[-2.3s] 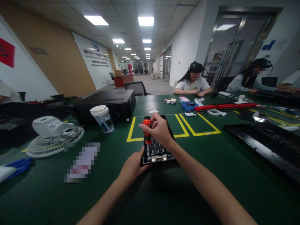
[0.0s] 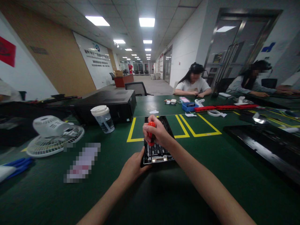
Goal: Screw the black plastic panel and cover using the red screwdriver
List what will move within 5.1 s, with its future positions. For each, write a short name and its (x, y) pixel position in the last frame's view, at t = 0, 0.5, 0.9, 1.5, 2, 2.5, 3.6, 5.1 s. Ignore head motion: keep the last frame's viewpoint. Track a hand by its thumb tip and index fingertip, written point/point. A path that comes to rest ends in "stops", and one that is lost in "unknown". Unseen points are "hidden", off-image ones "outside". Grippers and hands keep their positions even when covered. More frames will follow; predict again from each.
right hand: (145, 127)/(150, 124) (146, 125)/(146, 126) (151, 124)/(144, 128) (150, 124)/(143, 130) (148, 125)/(143, 130) (148, 125)/(143, 130) (147, 125)/(144, 128) (146, 125)/(149, 126)

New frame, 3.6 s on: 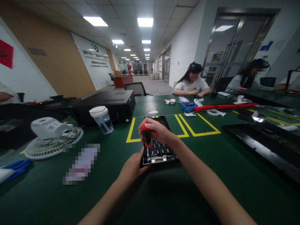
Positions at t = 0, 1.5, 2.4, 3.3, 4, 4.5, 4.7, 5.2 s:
right hand: (146, 126)/(143, 128) (144, 126)/(147, 126) (142, 127)/(149, 126) (142, 125)/(152, 126) (142, 126)/(149, 126) (143, 124)/(140, 122) (142, 124)/(138, 123) (142, 124)/(141, 125)

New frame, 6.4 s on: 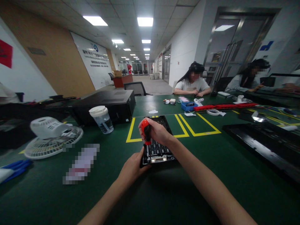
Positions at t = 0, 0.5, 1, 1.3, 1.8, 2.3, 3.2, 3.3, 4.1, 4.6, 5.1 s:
right hand: (148, 119)/(142, 128) (147, 120)/(141, 128) (148, 122)/(144, 127) (146, 124)/(146, 128) (144, 128)/(147, 127) (144, 130)/(144, 129) (143, 129)/(150, 129) (143, 129)/(150, 128) (142, 127)/(150, 128) stops

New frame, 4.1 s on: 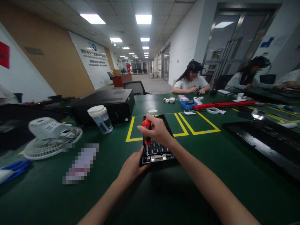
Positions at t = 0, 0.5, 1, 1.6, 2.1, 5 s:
red and black screwdriver: (147, 137) (147, 138) (146, 137) (153, 127) (201, 123) hidden
black plastic panel with grid interior: (158, 141) (159, 140) (159, 140) (159, 140) (159, 135) (146, 106)
left hand: (147, 164)/(144, 147) (147, 163)/(144, 146) (147, 164)/(144, 146) (149, 164)/(149, 150) (150, 158)/(150, 146) (153, 122)/(151, 119)
right hand: (140, 127)/(149, 127) (138, 125)/(148, 127) (138, 126)/(149, 127) (152, 111)/(153, 115) (226, 82)/(189, 97) unknown

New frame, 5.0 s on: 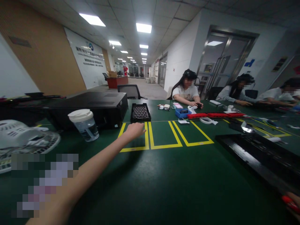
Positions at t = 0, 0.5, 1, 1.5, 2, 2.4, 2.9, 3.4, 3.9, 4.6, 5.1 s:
red and black screwdriver: hidden hidden (237, 213) (216, 189) (207, 173) (209, 177) (207, 175) (195, 148) (194, 146) (185, 152) (182, 152)
black plastic tray-shaped cover: hidden hidden (197, 163) (169, 159) (158, 160) (158, 166) (156, 166) (157, 166) (157, 166) (161, 163) (161, 163)
left hand: (145, 131)/(144, 128) (135, 214)/(144, 192) outside/(141, 197) (127, 193)/(134, 173) (121, 186)/(128, 174) (121, 196)/(126, 192) (116, 197)/(124, 195) (117, 194)/(124, 191) (127, 189)/(126, 186) (145, 158)/(142, 153) (143, 155)/(143, 154)

